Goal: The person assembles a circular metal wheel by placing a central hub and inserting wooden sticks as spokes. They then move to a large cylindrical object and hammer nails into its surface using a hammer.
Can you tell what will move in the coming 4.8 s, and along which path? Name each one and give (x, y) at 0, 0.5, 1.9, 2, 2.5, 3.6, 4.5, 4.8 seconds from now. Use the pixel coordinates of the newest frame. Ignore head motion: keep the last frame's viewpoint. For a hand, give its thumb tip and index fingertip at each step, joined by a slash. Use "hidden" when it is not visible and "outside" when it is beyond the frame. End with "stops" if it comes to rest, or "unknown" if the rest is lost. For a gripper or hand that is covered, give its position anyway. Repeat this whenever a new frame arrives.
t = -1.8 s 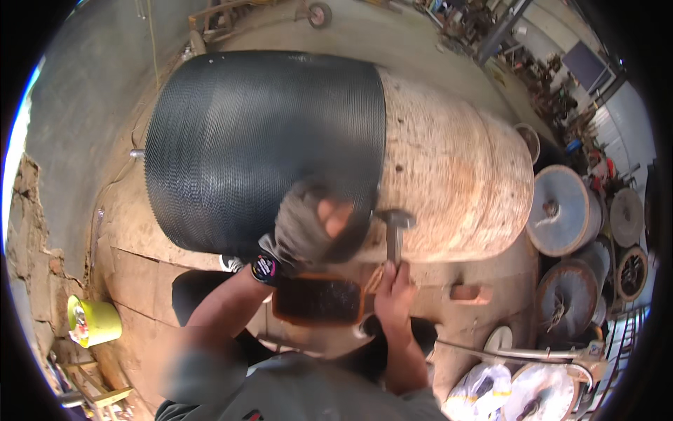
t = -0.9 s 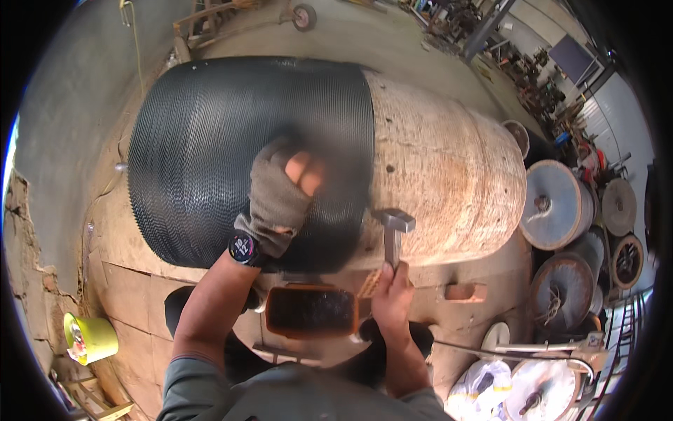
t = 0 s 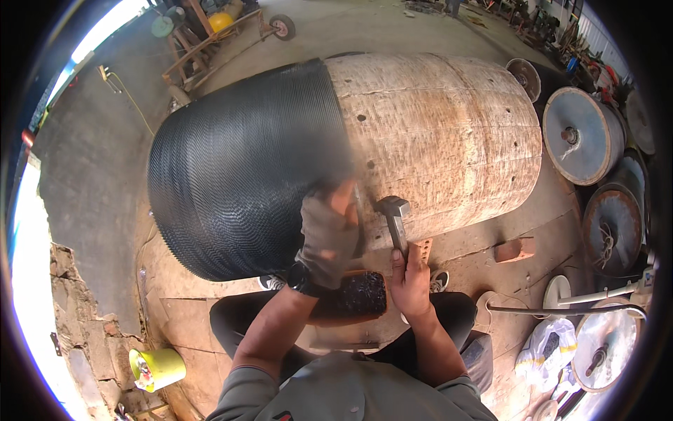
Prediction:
steel hammer: (396, 225) (393, 219) (421, 228) (438, 237) (401, 210) (430, 241) (395, 222) (391, 217)
left hand: (342, 207)/(343, 178) (364, 200)/(356, 167) (384, 296)/(379, 293) (384, 296)/(379, 294) (383, 293)/(380, 291) (285, 169)/(288, 147) (362, 197)/(352, 164) (363, 197)/(348, 166)

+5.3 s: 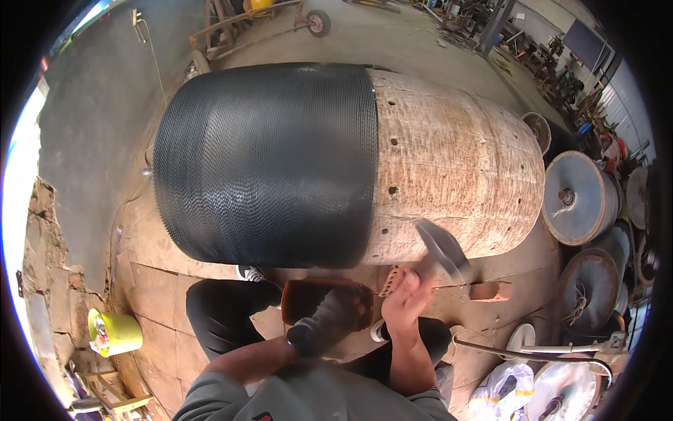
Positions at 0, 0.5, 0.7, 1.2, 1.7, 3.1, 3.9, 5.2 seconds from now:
steel hammer: (431, 261) (433, 251) (403, 232) (445, 266) (403, 232) (404, 251) (401, 242) (411, 238)
left hand: (366, 314)/(362, 309) (371, 309)/(367, 307) (365, 267)/(365, 263) (326, 183)/(333, 168) (316, 166)/(323, 147) (370, 234)/(365, 198) (365, 311)/(363, 312) (328, 180)/(337, 165)
right hand: (405, 267)/(402, 269) (411, 267)/(409, 262) (402, 262)/(404, 267) (412, 265)/(411, 263) (393, 256)/(403, 256) (395, 272)/(400, 270) (401, 269)/(399, 271) (402, 265)/(408, 260)

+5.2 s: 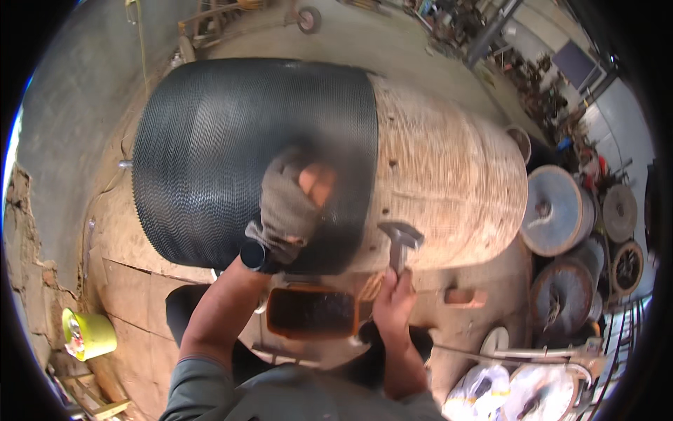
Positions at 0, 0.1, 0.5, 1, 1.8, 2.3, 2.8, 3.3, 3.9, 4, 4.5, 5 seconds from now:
steel hammer: (399, 249) (424, 274) (415, 250) (407, 270) (413, 272) (410, 268) (392, 259) (437, 296) (406, 268) (394, 262) (376, 324) (377, 332)
left hand: (320, 188)/(332, 174) (316, 182)/(329, 165) (306, 162)/(318, 144) (344, 240)/(364, 219) (361, 237)/(358, 199) (359, 241)/(363, 207) (339, 321)/(337, 314) (346, 315)/(347, 315) (351, 317)/(348, 318) (354, 318)/(350, 321) (274, 303)/(270, 300) (292, 305)/(292, 298)
right hand: (389, 277)/(395, 271) (392, 277)/(399, 268) (391, 270)/(395, 268) (377, 282)/(381, 282) (375, 282)/(382, 278) (383, 282)/(386, 278) (385, 280)/(388, 286) (408, 299)/(399, 290) (395, 279)/(406, 271) (390, 274)/(400, 265) (349, 327)/(354, 315) (473, 364)/(490, 358)

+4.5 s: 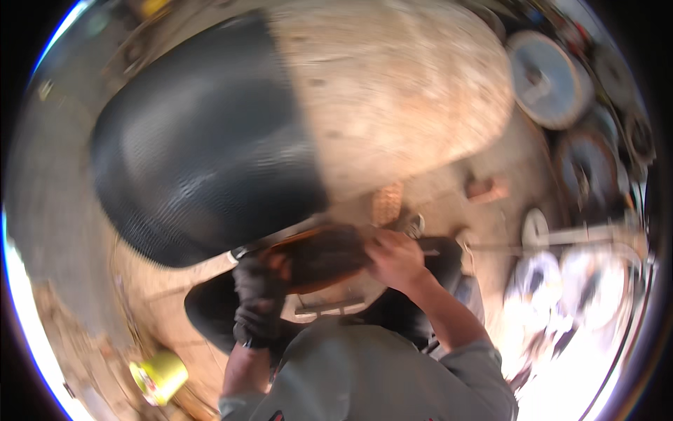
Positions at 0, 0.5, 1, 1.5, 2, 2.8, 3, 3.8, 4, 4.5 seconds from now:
steel hammer: (373, 248) (378, 255) (394, 263) (409, 270) (403, 271) (370, 275) stops
large wooden drum half covered in dark toothed strips: (300, 121) (300, 121) (300, 121) (300, 121) (300, 121) (298, 114) (299, 114) (297, 108) stops
black-handled pliers: hidden hidden hidden hidden hidden (362, 156) (359, 153) (356, 143) (354, 148) (340, 170)
left hand: (282, 263)/(277, 261) (296, 259)/(292, 250) (329, 258)/(327, 250) (319, 267)/(319, 261) (337, 261)/(337, 253) (213, 245)/(207, 241) (214, 246)/(208, 241) (213, 242)/(210, 240) stops
right hand: (366, 259)/(366, 244) (509, 268)/(528, 257) (347, 311)/(337, 311) (483, 292)/(487, 290) (436, 342)/(437, 348) (392, 178)/(389, 160) (388, 172)/(384, 155) (386, 160)/(384, 142) (383, 167)/(382, 154) (345, 207)/(354, 187)

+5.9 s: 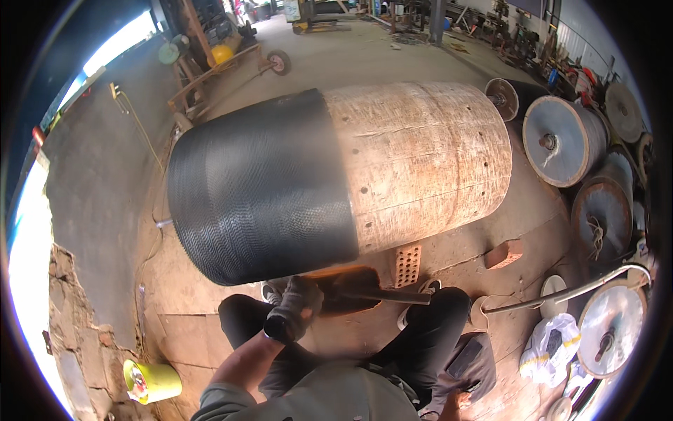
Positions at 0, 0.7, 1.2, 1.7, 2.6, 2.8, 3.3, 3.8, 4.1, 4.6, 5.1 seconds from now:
steel hammer: (381, 295) (380, 293) (383, 262) (362, 183) (353, 190) (352, 185) (384, 189) (358, 197) (355, 196) (393, 210) (365, 192)
left hand: (309, 303)/(309, 303) (306, 291)/(305, 293) (318, 305)/(312, 301) (316, 234)/(308, 230) (293, 184)/(299, 164) (292, 183)/(299, 163) (292, 183)/(295, 162) (296, 180)/(298, 161) (298, 175)/(298, 161) (297, 168)/(293, 157) (284, 158)/(281, 149)
right hand: (458, 387)/(466, 393) (396, 311)/(392, 292) (391, 302)/(398, 288) (391, 235)/(399, 220) (396, 237)/(402, 234) (397, 238)/(402, 236) (403, 237)/(402, 244) (395, 244)/(396, 242) (392, 243)/(399, 244) (402, 241)/(405, 247) (388, 237)/(395, 227)

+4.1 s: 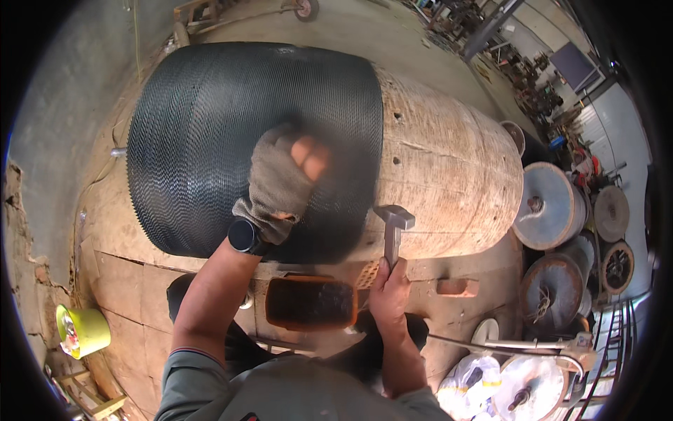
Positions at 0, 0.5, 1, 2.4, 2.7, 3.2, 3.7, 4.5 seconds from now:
steel hammer: (392, 235) (435, 277) (389, 234) (382, 237) (378, 233) (412, 257) (403, 243) (451, 296)
left hand: (312, 161)/(322, 147) (313, 152)/(313, 135) (299, 130)/(299, 117) (370, 206)/(371, 172) (363, 202)/(362, 171) (336, 310)/(334, 300) (345, 306)/(342, 306) (308, 183)/(323, 167)
right hand: (386, 271)/(391, 272) (398, 274)/(397, 278) (382, 261)/(392, 252) (376, 266)/(385, 259) (379, 266)/(386, 259) (390, 269)/(394, 266) (392, 270)/(397, 269) (411, 285)/(405, 277)

